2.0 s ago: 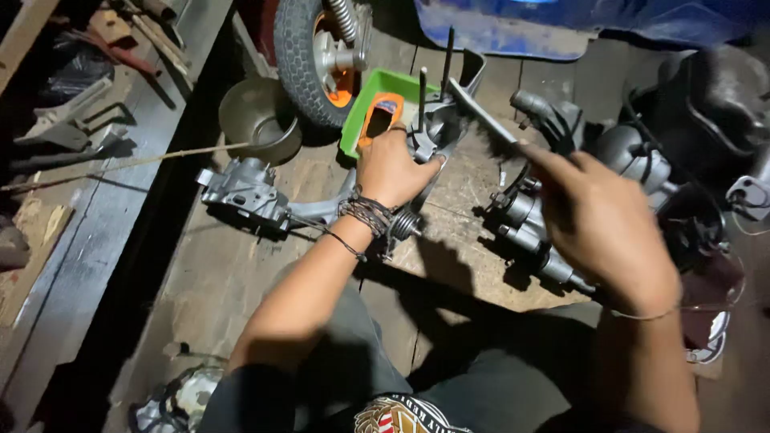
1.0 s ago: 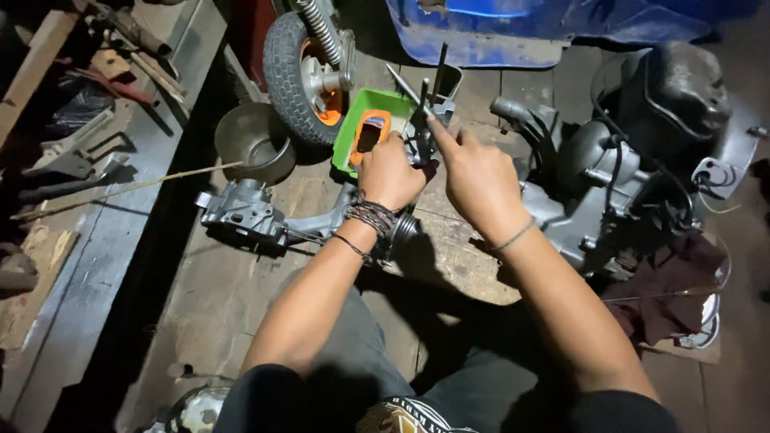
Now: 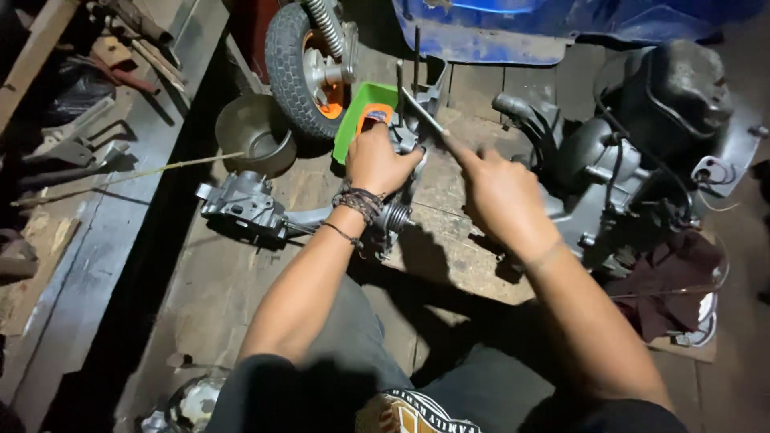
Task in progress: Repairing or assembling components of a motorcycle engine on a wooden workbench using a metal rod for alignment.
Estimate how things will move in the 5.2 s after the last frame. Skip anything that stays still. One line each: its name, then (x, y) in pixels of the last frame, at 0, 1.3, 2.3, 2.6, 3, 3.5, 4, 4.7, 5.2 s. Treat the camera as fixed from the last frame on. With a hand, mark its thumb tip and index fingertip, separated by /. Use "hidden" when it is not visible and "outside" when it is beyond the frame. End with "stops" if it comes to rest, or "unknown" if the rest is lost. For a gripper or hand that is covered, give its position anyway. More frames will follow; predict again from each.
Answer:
long-handled wire brush: (434, 124) (445, 120) (438, 102) (443, 116) (446, 97) (460, 129) (439, 103) (444, 108) (486, 148)
gray crankcase half with long studs: (404, 147) (418, 154) (427, 158) (423, 157) (430, 158) (428, 158) (424, 151) (419, 156) (415, 154)
left hand: (419, 148)/(389, 144) (424, 158)/(404, 151) (443, 168)/(413, 158) (434, 164)/(409, 154) (444, 168)/(421, 158) (443, 167)/(418, 154) (440, 161)/(415, 151) (434, 164)/(407, 153) (433, 158)/(400, 158)
right hand: (474, 176)/(450, 143) (479, 172)/(463, 147) (473, 160)/(453, 120) (482, 171)/(460, 133) (476, 151)/(460, 118) (498, 188)/(474, 147) (469, 158)/(452, 123) (479, 163)/(457, 128) (571, 207)/(510, 156)

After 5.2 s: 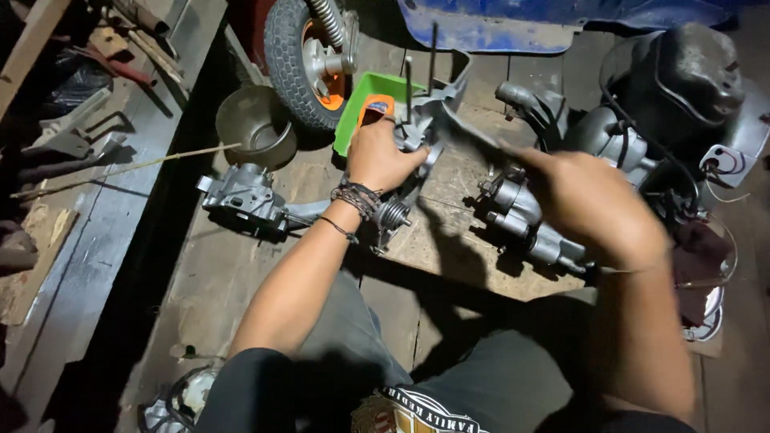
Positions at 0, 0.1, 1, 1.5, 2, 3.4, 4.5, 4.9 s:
long-handled wire brush: (484, 137) (521, 137) (435, 91) (454, 112) (430, 85) (479, 126) (449, 100) (448, 90)
left hand: (430, 148)/(397, 149) (421, 144)/(388, 138) (435, 156)/(411, 145) (443, 159)/(418, 145) (435, 153)/(410, 142) (424, 153)/(400, 140) (439, 161)/(414, 146) (442, 159)/(416, 146)
right hand: (571, 198)/(509, 145) (607, 201)/(541, 141) (472, 151)/(452, 112) (497, 165)/(477, 144) (460, 144)/(446, 109) (535, 197)/(504, 137) (482, 159)/(466, 121) (475, 151)/(462, 116)

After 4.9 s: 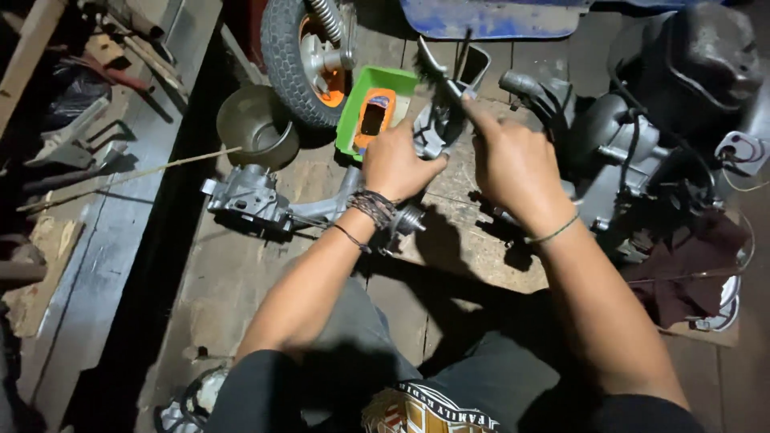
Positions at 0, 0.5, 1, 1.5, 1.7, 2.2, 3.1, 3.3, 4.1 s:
long-handled wire brush: (450, 84) (452, 107) (455, 86) (447, 104) (446, 105) (523, 115) (451, 94) (447, 81) (448, 90)
gray crankcase half with long studs: (427, 144) (420, 139) (433, 147) (419, 143) (416, 141) (411, 139) (422, 143) (431, 144) (423, 144)
left hand: (446, 155)/(418, 142) (432, 150)/(407, 141) (452, 160)/(423, 148) (435, 148)/(407, 141) (431, 147)/(403, 142) (428, 142)/(393, 142) (441, 152)/(413, 138) (447, 151)/(422, 142) (435, 152)/(409, 141)
right hand: (479, 146)/(466, 111) (489, 182)/(473, 132) (492, 142)/(469, 106) (483, 161)/(464, 125) (482, 177)/(462, 125) (602, 200)/(548, 124) (508, 160)/(467, 103) (481, 137)/(464, 112) (483, 150)/(464, 114)

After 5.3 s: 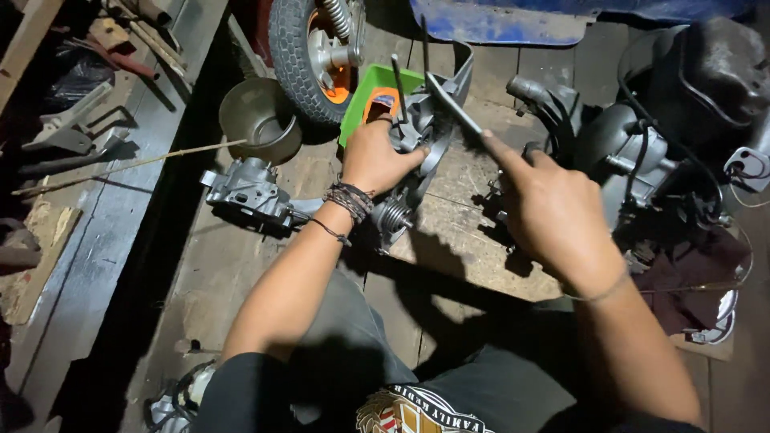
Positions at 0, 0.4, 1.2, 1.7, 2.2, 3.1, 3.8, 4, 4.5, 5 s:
long-handled wire brush: (467, 120) (457, 109) (452, 104) (455, 99) (452, 94) (445, 104) (443, 110) (485, 112) (469, 113) (481, 118)
gray crankcase half with long studs: (411, 144) (423, 145) (425, 142) (427, 147) (429, 143) (428, 154) (432, 159) (429, 155) (450, 162) (433, 150)
left hand: (426, 148)/(393, 145) (434, 153)/(407, 143) (436, 151)/(410, 144) (438, 154)/(411, 143) (442, 156)/(415, 145) (445, 164)/(429, 143) (442, 172)/(425, 151) (440, 170)/(393, 169) (459, 177)/(438, 150) (449, 159)/(421, 147)
right hand: (538, 191)/(488, 130) (503, 169)/(479, 132) (485, 158)/(468, 139) (495, 162)/(473, 121) (490, 156)/(469, 122) (500, 161)/(460, 111) (498, 165)/(462, 118) (552, 190)/(506, 119) (511, 167)/(486, 122) (533, 176)/(499, 122)

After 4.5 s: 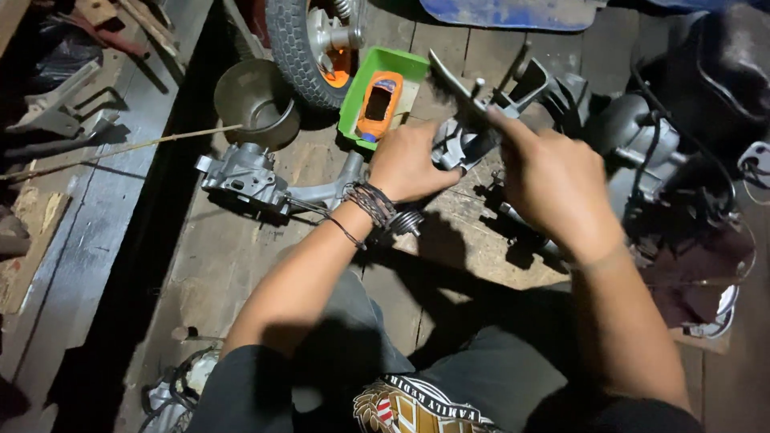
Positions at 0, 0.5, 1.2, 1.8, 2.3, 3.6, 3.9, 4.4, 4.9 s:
long-handled wire brush: (474, 101) (486, 106) (461, 83) (509, 110) (512, 135) (463, 79) (532, 116) (469, 78) (482, 107)
gray crankcase half with long studs: (452, 152) (435, 139) (439, 140) (426, 137) (423, 136) (436, 136) (432, 136) (441, 138) (425, 133)
left hand: (461, 168)/(440, 139) (451, 149)/(422, 136) (454, 155)/(428, 136) (447, 146)/(412, 140) (441, 138)/(404, 140) (452, 147)/(425, 133) (444, 143)/(415, 133) (454, 150)/(428, 135) (443, 139)/(408, 130)
right hand: (517, 158)/(491, 110) (539, 168)/(506, 111) (512, 155)/(479, 94) (593, 189)/(537, 121) (595, 200)/(540, 142) (505, 143)/(478, 105) (587, 182)/(560, 141) (504, 145)/(483, 106) (540, 167)/(504, 118)

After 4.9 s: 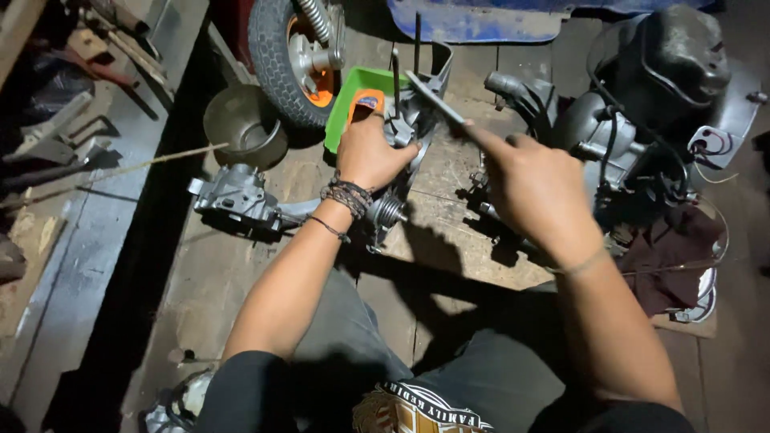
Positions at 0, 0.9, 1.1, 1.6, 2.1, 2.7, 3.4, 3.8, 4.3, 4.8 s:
long-handled wire brush: (449, 111) (435, 103) (425, 82) (487, 112) (432, 95) (440, 105) (466, 109) (417, 88) (460, 103) (418, 110)
left hand: (419, 144)/(386, 137) (422, 154)/(393, 145) (433, 161)/(404, 148) (425, 151)/(392, 143) (425, 156)/(395, 147) (425, 154)/(396, 145) (414, 148)/(385, 144) (421, 155)/(397, 147) (417, 147)/(385, 141) (408, 151)/(381, 137)
right hand: (506, 162)/(469, 120) (476, 156)/(454, 125) (460, 135)/(440, 102) (529, 171)/(510, 124) (488, 156)/(447, 105) (488, 156)/(458, 115) (511, 170)/(490, 134) (456, 144)/(434, 108) (516, 171)/(482, 117) (465, 158)/(434, 119)

